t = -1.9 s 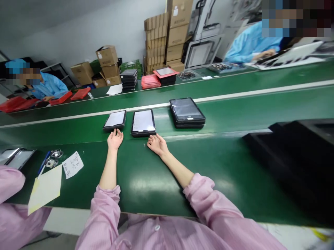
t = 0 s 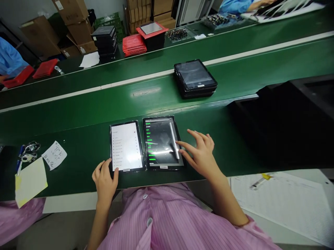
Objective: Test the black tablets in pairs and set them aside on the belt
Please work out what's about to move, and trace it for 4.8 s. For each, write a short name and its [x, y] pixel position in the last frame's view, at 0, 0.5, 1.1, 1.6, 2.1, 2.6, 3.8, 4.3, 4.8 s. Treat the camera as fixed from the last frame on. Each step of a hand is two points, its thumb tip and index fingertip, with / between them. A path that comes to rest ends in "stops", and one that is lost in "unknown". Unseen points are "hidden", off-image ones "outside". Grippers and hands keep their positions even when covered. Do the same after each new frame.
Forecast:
left hand: [115, 169]/[111, 161] [118, 166]/[111, 152] [116, 164]/[108, 151] [116, 159]/[111, 147] [116, 156]/[113, 144] [138, 136]/[134, 126] [130, 125]/[129, 122] [138, 117]/[137, 124] [141, 124]/[143, 118]
right hand: [181, 148]/[177, 143] [159, 157]/[155, 150] [166, 151]/[163, 144] [160, 149]/[158, 141] [162, 133]/[160, 126] [168, 119]/[164, 115] [174, 117]/[167, 122] [180, 111]/[172, 118] [177, 112]/[171, 119]

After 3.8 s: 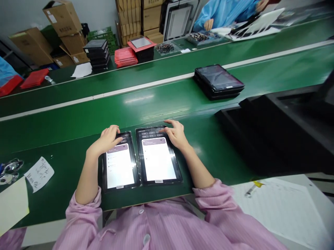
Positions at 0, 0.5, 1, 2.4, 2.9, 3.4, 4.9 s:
left hand: [122, 137]/[122, 133] [130, 127]/[130, 135] [134, 135]/[135, 129] [121, 140]/[121, 127] [113, 131]/[118, 127] [115, 137]/[120, 124] [124, 155]/[131, 141]
right hand: [166, 127]/[160, 131] [172, 121]/[165, 127] [169, 122]/[163, 128] [166, 127]/[160, 124] [159, 157]/[155, 127] [159, 139]/[163, 121] [165, 144]/[167, 137]

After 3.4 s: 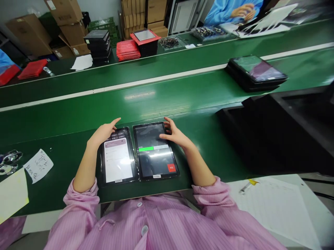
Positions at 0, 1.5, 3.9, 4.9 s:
left hand: [115, 132]/[120, 119] [123, 150]/[130, 137] [100, 121]/[101, 130] [91, 130]/[94, 136]
right hand: [159, 135]/[164, 118] [165, 140]/[167, 134] [172, 121]/[176, 133] [177, 122]/[178, 134]

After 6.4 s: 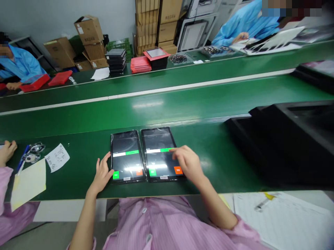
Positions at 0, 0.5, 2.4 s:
left hand: [113, 168]/[110, 154] [140, 140]/[140, 134] [127, 134]/[133, 133]
right hand: [177, 153]/[172, 160] [172, 135]/[171, 132] [170, 139]/[168, 143]

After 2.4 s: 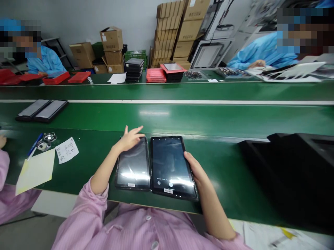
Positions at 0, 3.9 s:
black tablet: [172, 166] [159, 145]
black tablet: [134, 164] [156, 170]
left hand: [139, 138]/[144, 138] [141, 142]/[141, 128]
right hand: [182, 151]/[178, 154] [177, 126]/[170, 124]

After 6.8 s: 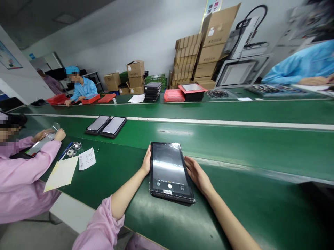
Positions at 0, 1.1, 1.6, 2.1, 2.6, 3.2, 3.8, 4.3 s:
black tablet: [170, 169] [169, 153] [167, 137] stops
black tablet: [170, 199] [172, 176] [168, 154] stops
black tablet: [113, 126] [113, 126] [113, 126] [113, 126] [110, 128] [112, 127] [118, 129] [125, 140]
black tablet: [98, 124] [98, 124] [98, 124] [98, 124] [98, 124] [110, 125] [115, 126] [119, 134]
left hand: [150, 149]/[148, 142] [152, 173]/[152, 157] [155, 145]/[146, 139] [119, 135]/[121, 134] [113, 133]/[118, 132] [110, 135]/[115, 133] [115, 134]/[121, 133] [128, 140]/[137, 139]
right hand: [194, 160]/[185, 156] [180, 179]/[192, 153] [180, 152]/[186, 147] [169, 168]/[167, 169] [168, 167]/[168, 167] [167, 166]/[167, 167] [168, 166]/[168, 166] [169, 164]/[169, 164]

